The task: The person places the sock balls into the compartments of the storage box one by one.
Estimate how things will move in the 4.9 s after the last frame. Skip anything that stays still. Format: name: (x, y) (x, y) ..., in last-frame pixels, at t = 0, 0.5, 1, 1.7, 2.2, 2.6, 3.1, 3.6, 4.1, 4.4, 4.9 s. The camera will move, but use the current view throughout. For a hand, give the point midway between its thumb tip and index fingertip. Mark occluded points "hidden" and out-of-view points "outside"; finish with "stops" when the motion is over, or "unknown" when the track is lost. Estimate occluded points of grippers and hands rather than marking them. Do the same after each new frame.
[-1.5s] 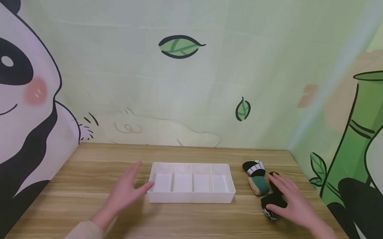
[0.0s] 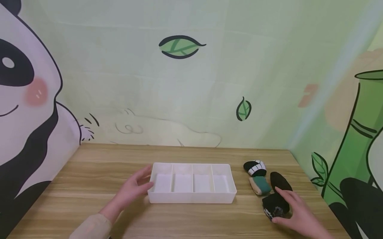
black sock ball with grey pattern: (275, 206) (275, 206) (274, 205) (265, 199) (256, 187) (249, 180) (237, 176) (229, 176) (225, 176) (224, 176) (222, 181)
right hand: (264, 197) (262, 197) (261, 197) (251, 191) (244, 180) (238, 174) (228, 171) (221, 171) (217, 172) (216, 172) (219, 168)

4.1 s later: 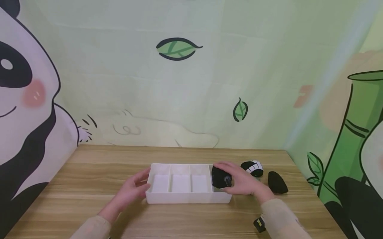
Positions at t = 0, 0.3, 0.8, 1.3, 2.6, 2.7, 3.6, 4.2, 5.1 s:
right hand: (214, 172) (213, 172) (217, 168) (226, 169) (260, 169) (261, 169) (265, 174) (263, 176) (264, 178)

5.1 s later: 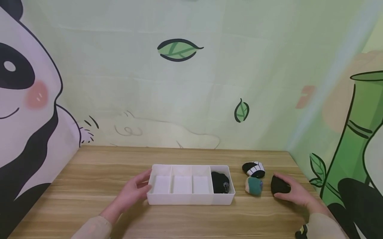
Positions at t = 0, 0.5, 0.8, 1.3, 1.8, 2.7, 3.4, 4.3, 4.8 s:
plain black sock ball: (280, 186) (282, 187) (284, 186) (283, 184) (273, 181) (248, 176) (231, 177) (214, 178) (207, 178)
right hand: (266, 179) (267, 180) (269, 180) (268, 176) (259, 174) (236, 170) (220, 172) (204, 173) (198, 173)

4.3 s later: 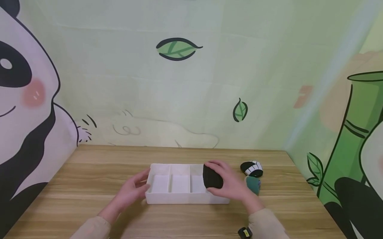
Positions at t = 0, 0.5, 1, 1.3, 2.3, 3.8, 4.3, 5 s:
plain black sock ball: (212, 177) (205, 177) (202, 178) (201, 178) (198, 183) stops
right hand: (203, 172) (196, 172) (194, 172) (193, 172) (209, 172) (242, 166) (244, 169) (243, 175)

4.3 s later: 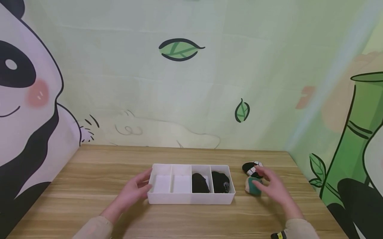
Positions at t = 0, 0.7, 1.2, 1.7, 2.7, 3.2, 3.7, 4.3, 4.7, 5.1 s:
teal and beige sock ball: (253, 186) (254, 185) (254, 185) (253, 186) (253, 185) (251, 178) (244, 175) (227, 175) (219, 175) (207, 175)
right hand: (246, 169) (245, 175) (241, 178) (241, 179) (241, 178) (240, 172) (234, 169) (219, 169) (211, 171) (200, 170)

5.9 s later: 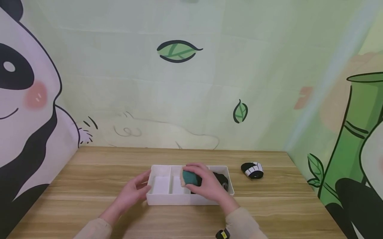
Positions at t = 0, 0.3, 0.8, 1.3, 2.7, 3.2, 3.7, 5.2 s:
teal and beige sock ball: (189, 177) (186, 177) (181, 177) (180, 179) (180, 184) stops
right hand: (183, 172) (180, 171) (176, 173) (174, 174) (205, 167) (224, 162) (238, 158) (247, 161)

